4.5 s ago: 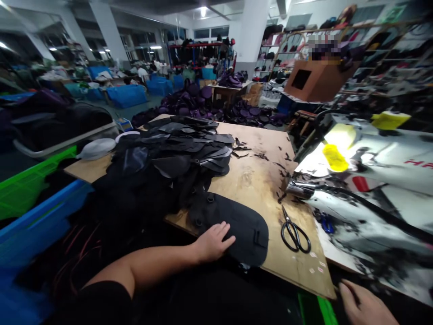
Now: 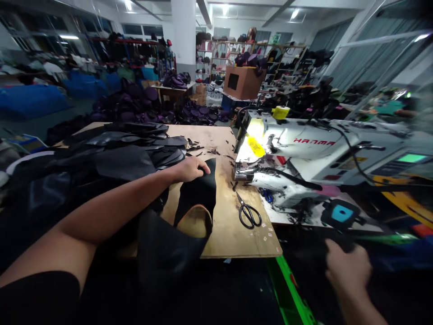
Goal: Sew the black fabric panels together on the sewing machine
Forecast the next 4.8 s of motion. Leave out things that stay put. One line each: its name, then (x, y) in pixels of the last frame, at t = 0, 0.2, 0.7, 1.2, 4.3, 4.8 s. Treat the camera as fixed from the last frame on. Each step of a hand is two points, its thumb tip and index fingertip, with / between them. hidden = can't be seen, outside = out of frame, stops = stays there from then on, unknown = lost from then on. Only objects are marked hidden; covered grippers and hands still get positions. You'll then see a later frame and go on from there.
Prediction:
black fabric loop with red trim: (184, 221) (183, 225) (170, 237) (182, 240) (212, 212) (221, 220)
small black fabric panel: hidden (227, 178) (196, 189) (212, 203) (219, 176) (224, 183)
left hand: (203, 175)/(209, 175) (217, 156)/(212, 171) (195, 167)/(200, 163) (220, 171)/(208, 172) (251, 196)/(246, 186) (232, 193)/(231, 189)

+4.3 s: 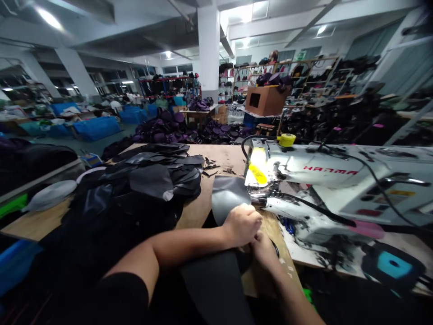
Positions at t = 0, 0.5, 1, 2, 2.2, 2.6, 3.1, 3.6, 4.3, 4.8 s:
black fabric loop with red trim: (220, 235) (228, 245) (230, 239) (239, 221) (239, 225) (236, 222) (241, 222) (238, 216) (234, 206) (228, 203)
small black fabric panel: (229, 199) (234, 206) (231, 197) (227, 178) (223, 185) (222, 185) (227, 190) (230, 192) (234, 196) (229, 196)
left hand: (260, 224)/(257, 212) (241, 218)/(241, 213) (250, 211)/(248, 209) (248, 199)/(244, 201) (247, 198)/(246, 199) (250, 198)/(247, 201) (246, 200)/(244, 201) unknown
right hand: (248, 235)/(241, 233) (252, 239)/(243, 231) (254, 217)/(248, 212) unknown

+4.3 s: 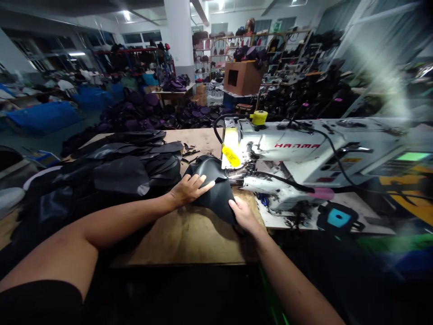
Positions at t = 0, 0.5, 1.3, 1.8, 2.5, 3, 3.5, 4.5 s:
black-handled scissors: (239, 221) (239, 221) (239, 221) (239, 221) (239, 221) (234, 214) (218, 189) hidden
black fabric loop with red trim: (211, 191) (206, 189) (204, 180) (205, 177) (205, 178) (205, 176) (199, 178) (190, 193)
small black fabric panel: (210, 181) (205, 182) (199, 172) (197, 171) (196, 171) (197, 170) (198, 169) (178, 185)
left hand: (201, 188)/(213, 184) (221, 210)/(217, 214) (230, 188)/(226, 185) (225, 190)/(221, 180) (223, 184)/(220, 186) (215, 169)/(214, 170) (189, 166)/(188, 170) (164, 213)/(166, 207)
right hand: (230, 200)/(227, 204) (228, 199)/(229, 205) (224, 186)/(221, 185) (225, 182)/(225, 187) (227, 180)/(226, 189) (243, 225)/(240, 214) (218, 181)/(218, 187) (215, 205)/(219, 190)

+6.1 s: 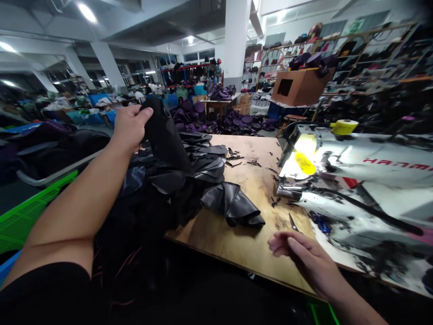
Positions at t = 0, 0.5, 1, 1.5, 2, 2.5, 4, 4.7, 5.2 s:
black fabric loop with red trim: (231, 204) (231, 204) (231, 204) (231, 204) (237, 192) (229, 190) (276, 239) (252, 228) (247, 220)
large black oval fabric panel: (164, 135) (254, 278) (251, 272) (258, 277) (225, 244) (246, 225) (231, 208) (248, 199) (248, 201)
left hand: (153, 105)/(149, 118) (270, 292)/(269, 266) (243, 228)/(245, 227) (224, 228)/(225, 209) (225, 187)/(223, 188) (221, 192)/(221, 189) (246, 166)/(241, 169) (276, 180)/(276, 177) (275, 167)/(274, 168)

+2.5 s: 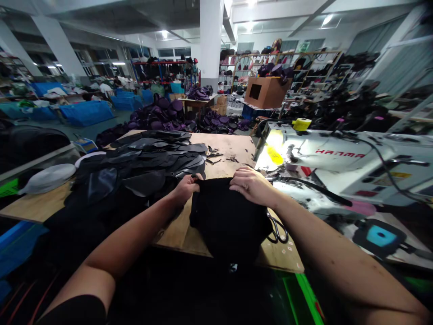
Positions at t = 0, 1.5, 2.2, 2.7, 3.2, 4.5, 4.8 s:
black fabric loop with red trim: (211, 184) (256, 225) (233, 219) (229, 213) (228, 210) (240, 223) (244, 223)
large black oval fabric panel: (229, 217) (214, 202) (228, 193) (229, 195) (223, 182) (233, 183) (235, 181)
left hand: (203, 188)/(203, 185) (225, 160)/(221, 163) (252, 174)/(251, 171) (251, 162)/(250, 162) (247, 182)/(250, 180) (257, 188)/(258, 183) (256, 194)/(256, 190)
right hand: (229, 187)/(229, 189) (248, 176)/(254, 186) (260, 188)/(260, 196) (258, 179)/(263, 187) (257, 180)/(256, 187) (256, 189)/(253, 191) (256, 193)/(250, 194)

